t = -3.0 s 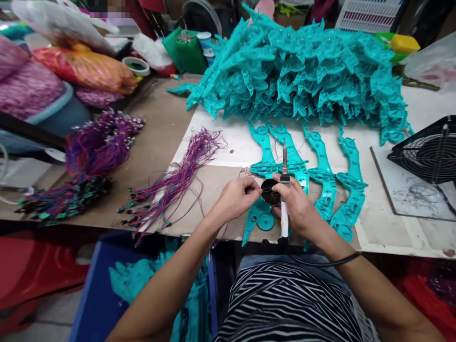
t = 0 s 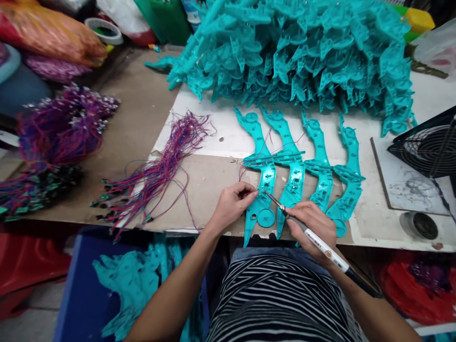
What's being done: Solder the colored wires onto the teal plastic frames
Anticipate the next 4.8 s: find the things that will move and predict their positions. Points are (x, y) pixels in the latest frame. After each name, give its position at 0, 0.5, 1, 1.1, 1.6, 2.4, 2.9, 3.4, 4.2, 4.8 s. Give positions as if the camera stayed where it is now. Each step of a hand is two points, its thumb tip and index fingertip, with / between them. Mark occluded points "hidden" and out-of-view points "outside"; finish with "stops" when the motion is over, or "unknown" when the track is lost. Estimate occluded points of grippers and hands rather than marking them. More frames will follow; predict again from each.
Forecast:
white soldering iron: (316, 241) (318, 231) (318, 231) (318, 231) (325, 235) (311, 244) (334, 235) (316, 202) (320, 195) (343, 191)
teal plastic frame: (261, 161) (261, 161) (261, 161) (261, 161) (261, 161) (261, 161) (261, 161) (251, 161) stops
thin red and blue wire: (246, 177) (246, 170) (245, 170) (245, 170) (245, 172) (243, 173) (244, 172) (229, 175) stops
left hand: (258, 193)/(256, 195) (263, 183)/(263, 185) (262, 183)/(263, 184) (262, 183)/(263, 184) (256, 185)/(255, 186) (257, 192)/(256, 195) (256, 193)/(256, 195) (240, 188)/(238, 183) (252, 130)/(257, 136) (193, 160)/(197, 154)
right hand: (289, 219)/(282, 211) (292, 210)/(286, 200) (294, 210)/(287, 201) (293, 209)/(286, 201) (297, 213)/(292, 205) (287, 220)/(280, 215) (306, 210)/(304, 198) (298, 188)/(299, 174) (303, 181)/(303, 168) (330, 181)/(334, 163)

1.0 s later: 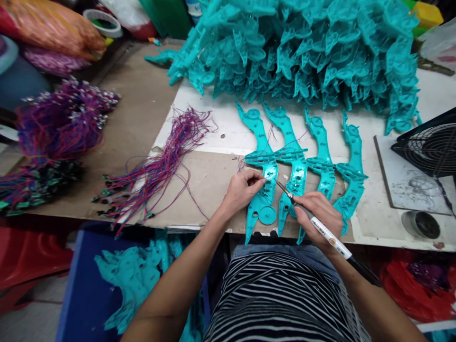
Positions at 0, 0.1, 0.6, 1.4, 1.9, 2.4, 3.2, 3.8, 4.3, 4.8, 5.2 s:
white soldering iron: (321, 229) (321, 229) (328, 233) (314, 242) (337, 233) (319, 200) (323, 193) (345, 189) (331, 212) (320, 216) (319, 213)
teal plastic frame: (262, 158) (262, 158) (262, 158) (262, 158) (262, 158) (253, 158) stops
thin red and blue wire: (246, 167) (246, 167) (246, 169) (244, 170) (244, 170) (228, 172) stops
left hand: (264, 180)/(265, 182) (264, 180)/(264, 182) (258, 182)/(257, 183) (258, 190)/(258, 192) (257, 190)/(257, 193) (242, 185)/(240, 180) (254, 127)/(259, 133) (194, 156)/(199, 150) (167, 199)/(176, 186) (157, 148)/(161, 150) (136, 170)/(139, 170)
right hand: (296, 207)/(289, 199) (295, 207)/(289, 198) (300, 210)/(295, 202) (289, 218)/(282, 212) (308, 207)/(306, 196) (300, 186)/(302, 172) (306, 179)/(306, 165) (332, 179)/(337, 161) (310, 193)/(310, 173) (297, 196)/(294, 180) (297, 198)/(296, 180)

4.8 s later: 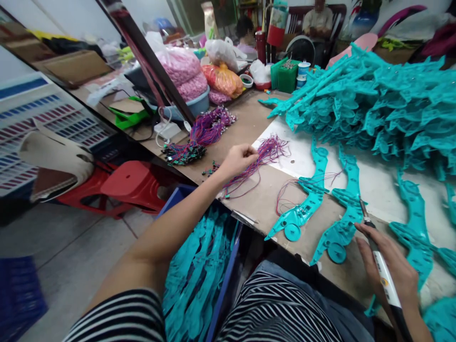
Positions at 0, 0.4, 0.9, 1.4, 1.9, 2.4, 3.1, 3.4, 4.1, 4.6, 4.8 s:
white soldering iron: (383, 271) (381, 267) (375, 263) (374, 267) (381, 259) (384, 256) (400, 270) (402, 270) (445, 284) outside outside
thin red and blue wire: hidden hidden hidden hidden hidden (233, 170) (236, 136) (249, 87) (251, 53) (424, 108) (455, 177)
left hand: (258, 157)/(258, 159) (236, 166)/(236, 166) (231, 179)/(230, 181) (272, 173)/(272, 172) (250, 137)/(250, 136) (232, 186)/(229, 182) (235, 137)/(229, 143) (251, 64)/(251, 73) (242, 13)/(245, 12) (404, 98)/(391, 115) outside/(440, 167)
right hand: (357, 238)/(357, 222) (356, 241)/(359, 222) (352, 241)/(354, 223) (352, 240)/(351, 226) (359, 239)/(359, 222) (363, 242)/(363, 223) (372, 246)/(373, 228) (375, 245)/(376, 227) (409, 245)/(414, 227) (454, 215)/outside outside

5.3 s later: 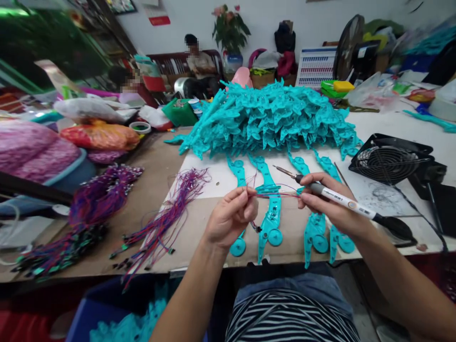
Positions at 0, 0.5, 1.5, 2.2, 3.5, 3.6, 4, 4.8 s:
white soldering iron: (336, 198) (284, 187) (317, 231) (313, 241) (318, 239) (317, 229) (286, 214) (295, 210)
left hand: (253, 194)/(257, 196) (272, 206)/(268, 212) (268, 212)/(267, 215) (267, 212)/(267, 216) (267, 213)/(267, 216) (267, 213)/(267, 216) (266, 214)/(268, 215) (269, 207)/(269, 209)
right hand: (300, 193)/(300, 183) (269, 182)/(265, 180) (294, 220)/(287, 216) (291, 227)/(283, 226) (294, 225)/(288, 220) (294, 221)/(288, 212) (268, 209)/(262, 200) (277, 200)/(273, 193)

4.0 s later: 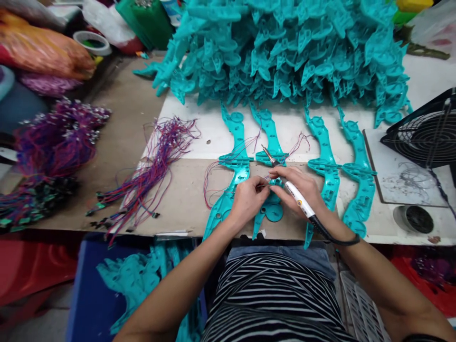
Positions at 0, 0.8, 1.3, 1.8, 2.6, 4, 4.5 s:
white soldering iron: (296, 195) (309, 191) (335, 223) (332, 226) (337, 223) (337, 194) (329, 199)
teal plastic frame: (273, 158) (273, 158) (273, 158) (273, 158) (273, 158) (236, 155) (236, 156)
thin red and blue wire: (281, 164) (284, 162) (286, 159) (286, 159) (286, 158) (260, 146) (260, 146)
left hand: (267, 188)/(269, 189) (272, 179)/(272, 182) (275, 180)/(276, 182) (276, 180)/(275, 183) (276, 180)/(277, 183) (239, 194)/(237, 175) (148, 187)/(147, 183)
right hand: (272, 185)/(266, 173) (286, 176)/(282, 165) (306, 201)/(298, 200) (305, 203)/(298, 202) (307, 201)/(301, 201) (320, 184)/(323, 170) (309, 190)/(314, 163)

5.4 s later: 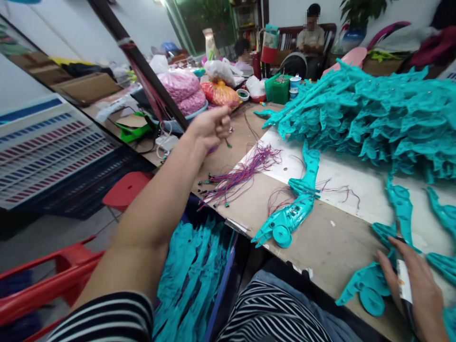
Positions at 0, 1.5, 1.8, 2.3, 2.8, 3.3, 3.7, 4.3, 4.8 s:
white soldering iron: (403, 278) (407, 278) outside (328, 146) (313, 146) (303, 146) (297, 151) (292, 151) (297, 148)
teal plastic frame: (396, 236) (378, 237) (375, 232) stops
thin red and blue wire: (242, 112) hidden (254, 42) (286, 58) (272, 112) (277, 147) (274, 147) (273, 152) (271, 143)
right hand: (380, 254)/(387, 234) (383, 251)/(382, 235) (438, 239)/(435, 224) (294, 144)/(314, 121) unknown

